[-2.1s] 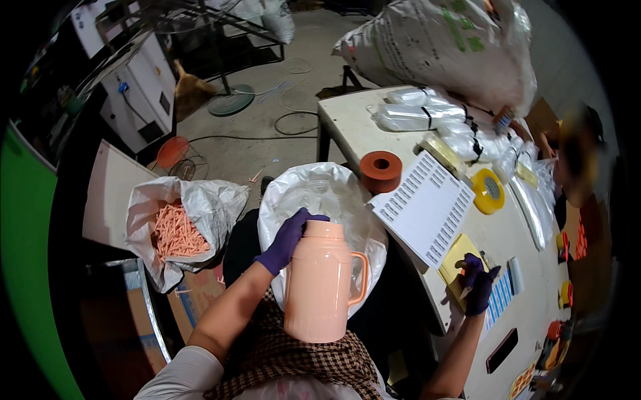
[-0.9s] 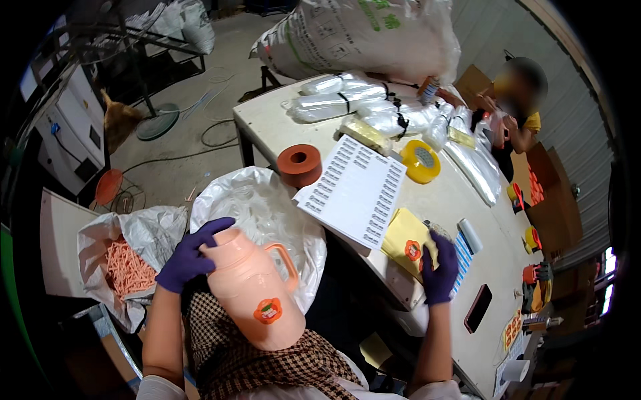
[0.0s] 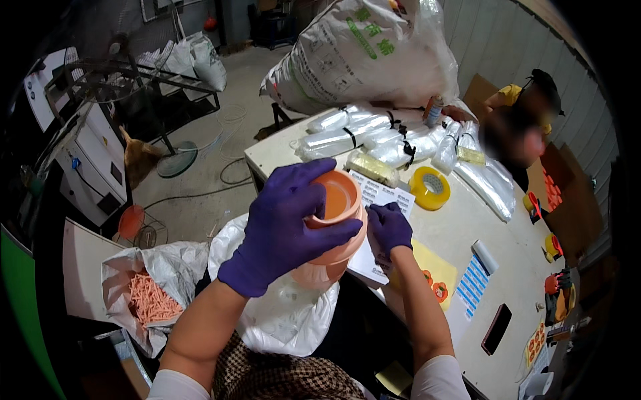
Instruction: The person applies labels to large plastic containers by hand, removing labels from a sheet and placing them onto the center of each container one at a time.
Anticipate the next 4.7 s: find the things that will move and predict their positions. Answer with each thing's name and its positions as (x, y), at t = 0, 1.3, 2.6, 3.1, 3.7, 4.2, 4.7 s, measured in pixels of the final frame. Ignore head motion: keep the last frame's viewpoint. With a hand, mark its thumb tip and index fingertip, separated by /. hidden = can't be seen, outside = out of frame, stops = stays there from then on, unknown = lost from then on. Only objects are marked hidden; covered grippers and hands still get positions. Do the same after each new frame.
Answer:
peach plastic jug: (329, 230) (263, 340) hidden hidden hidden hidden hidden
peach plastic jug: hidden hidden outside outside outside (288, 299) (123, 329)
small knife with wrapped handle: (371, 209) (280, 327) hidden hidden hidden (447, 260) (447, 260)
left hand: (346, 223)/(315, 216) (259, 256)/(249, 273) (153, 347)/(157, 343) outside outside (224, 307)/(208, 281) (184, 339)/(140, 304)
right hand: (371, 212)/(371, 208) (286, 342)/(266, 329) unknown

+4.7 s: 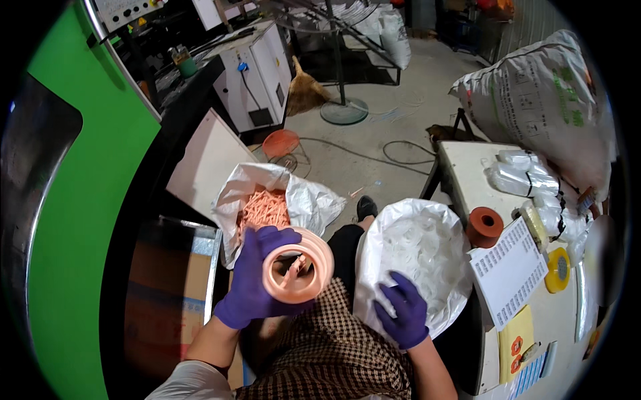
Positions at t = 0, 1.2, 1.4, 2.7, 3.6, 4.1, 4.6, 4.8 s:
peach plastic jug: (297, 268) (277, 266) (281, 287) (345, 293) (431, 301) (408, 294) (403, 292) (410, 289)
left hand: (305, 288)/(286, 232) (286, 284)/(266, 246) (301, 306)/(286, 270) (323, 319)/(327, 283) (372, 341)/(393, 358) (380, 349)/(403, 363) (376, 351)/(399, 365) (374, 346)/(393, 358)
right hand: (372, 306)/(374, 287) (412, 279)/(416, 275) (393, 289)/(398, 273) (304, 310)/(296, 303) (506, 393)/(508, 396) (491, 359)/(502, 355) (417, 261)/(426, 253) (438, 270)/(450, 251)

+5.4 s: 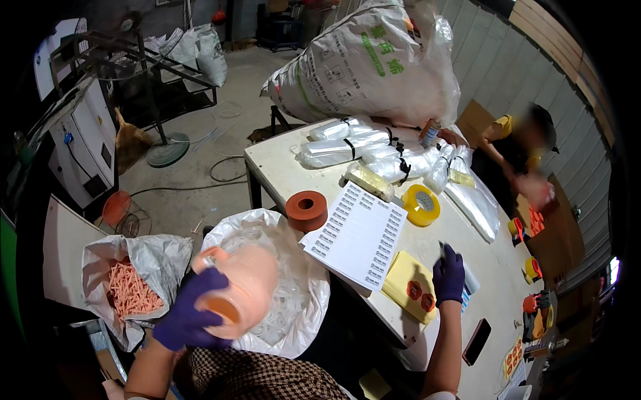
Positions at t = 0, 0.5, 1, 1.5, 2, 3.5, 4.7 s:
peach plastic jug: (240, 288) (257, 331) (269, 331) (260, 339) (271, 319) (273, 303) (273, 303)
small knife with wrapped handle: (444, 252) (398, 279) (322, 315) hidden hidden hidden hidden
orange flower sticker: (414, 290) hidden hidden hidden hidden (405, 285) (285, 293)
small black-print label: hidden hidden hidden (272, 326) (245, 312) hidden hidden
left hand: (227, 334)/(222, 318) (239, 286)/(247, 272) (259, 280)/(257, 264) (268, 310)/(250, 255) (264, 261)/(273, 250) (393, 310)/(405, 299) (292, 284)/(285, 278)
right hand: (436, 262)/(440, 245) (364, 216)/(366, 207) (320, 314)/(312, 302) (283, 339)/(292, 335) (392, 318)/(392, 302) (416, 291)/(407, 291) (297, 314)/(292, 299)

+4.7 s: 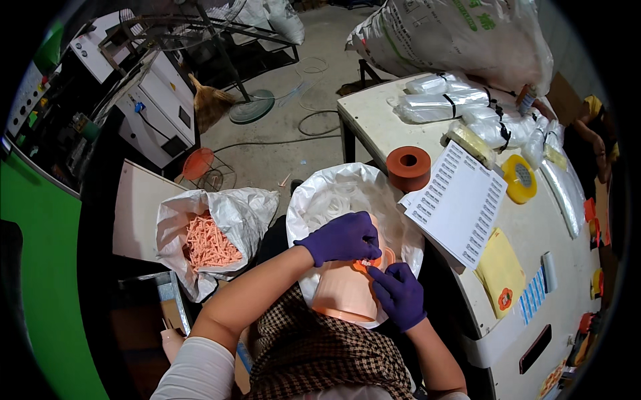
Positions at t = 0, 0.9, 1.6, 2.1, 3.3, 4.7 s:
peach plastic jug: (172, 344) (172, 344) (172, 344) (164, 369) (219, 323) (197, 289)
left hand: (375, 255)/(368, 248) (300, 280)/(294, 264) outside (181, 359)/(187, 360) (260, 321)/(258, 306) (227, 294)/(192, 271)
right hand: (375, 287)/(373, 270) (509, 276)/(523, 254) (454, 248)/(457, 228) unknown

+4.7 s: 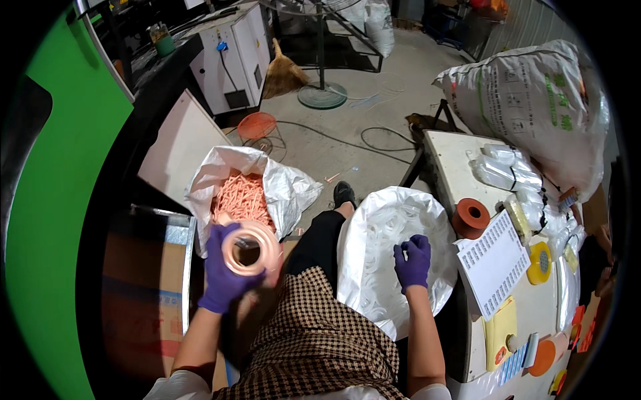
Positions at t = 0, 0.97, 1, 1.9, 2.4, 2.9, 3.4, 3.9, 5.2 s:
peach plastic jug: (250, 252) (299, 274) (300, 276) (382, 282) (382, 285) (382, 289) (368, 295) (413, 308) (391, 288)
orange flower sticker: (501, 355) (501, 355) (501, 355) (501, 355) (501, 355) (501, 355) (501, 355) (495, 350) (422, 310)
small blue and white label: hidden hidden hidden (502, 363) (412, 264) hidden hidden hidden hidden
left hand: (266, 266)/(239, 229) (315, 305)/(315, 271) (316, 303)/(315, 272) (343, 336)/(355, 334) (349, 320)/(366, 334) (338, 330)/(358, 340) (375, 236)/(389, 236) (445, 268)/(472, 264) (368, 331)/(384, 283)
right hand: (398, 247)/(403, 249) (294, 304)/(286, 296) (292, 303)/(282, 295) (498, 371)/(501, 370) (418, 263)/(419, 261) (413, 255)/(421, 240) (453, 345)/(455, 337) (494, 351)/(502, 346) (429, 306)/(448, 283)

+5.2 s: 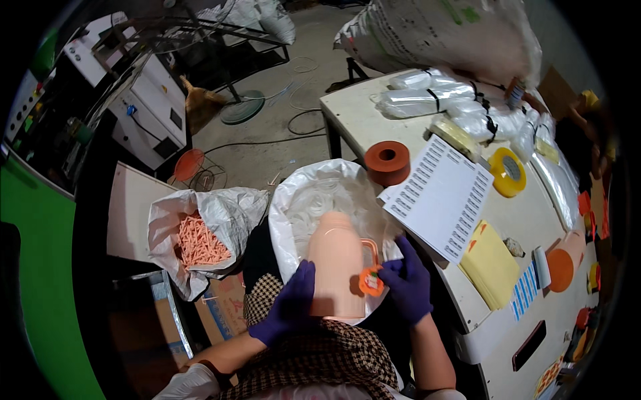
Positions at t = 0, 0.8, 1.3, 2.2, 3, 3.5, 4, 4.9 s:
peach plastic jug: (335, 268) (339, 267) (327, 265) (354, 271) (354, 271) (354, 271) (353, 292) (339, 287)
small knife with wrapped handle: (514, 247) (514, 247) (514, 247) (509, 231) hidden hidden (389, 303) (477, 246)
orange flower sticker: (372, 281) (339, 269) (352, 273) hidden hidden hidden hidden hidden
small black-print label: hidden hidden hidden hidden hidden hidden (362, 290) (334, 278)
left hand: (330, 317)/(319, 268) (311, 302)/(311, 270) (325, 309)/(339, 283) (429, 259)/(448, 239) (436, 251)/(446, 221) (347, 202)/(350, 189) (363, 245)/(368, 224) (337, 251)/(337, 223)
right hand: (380, 273)/(398, 240) (354, 255)/(365, 223) (513, 287)/(523, 273) (504, 241)/(511, 231) (457, 171)/(458, 167) (462, 251)/(461, 232) (378, 311)/(374, 294) (472, 269)/(487, 240)

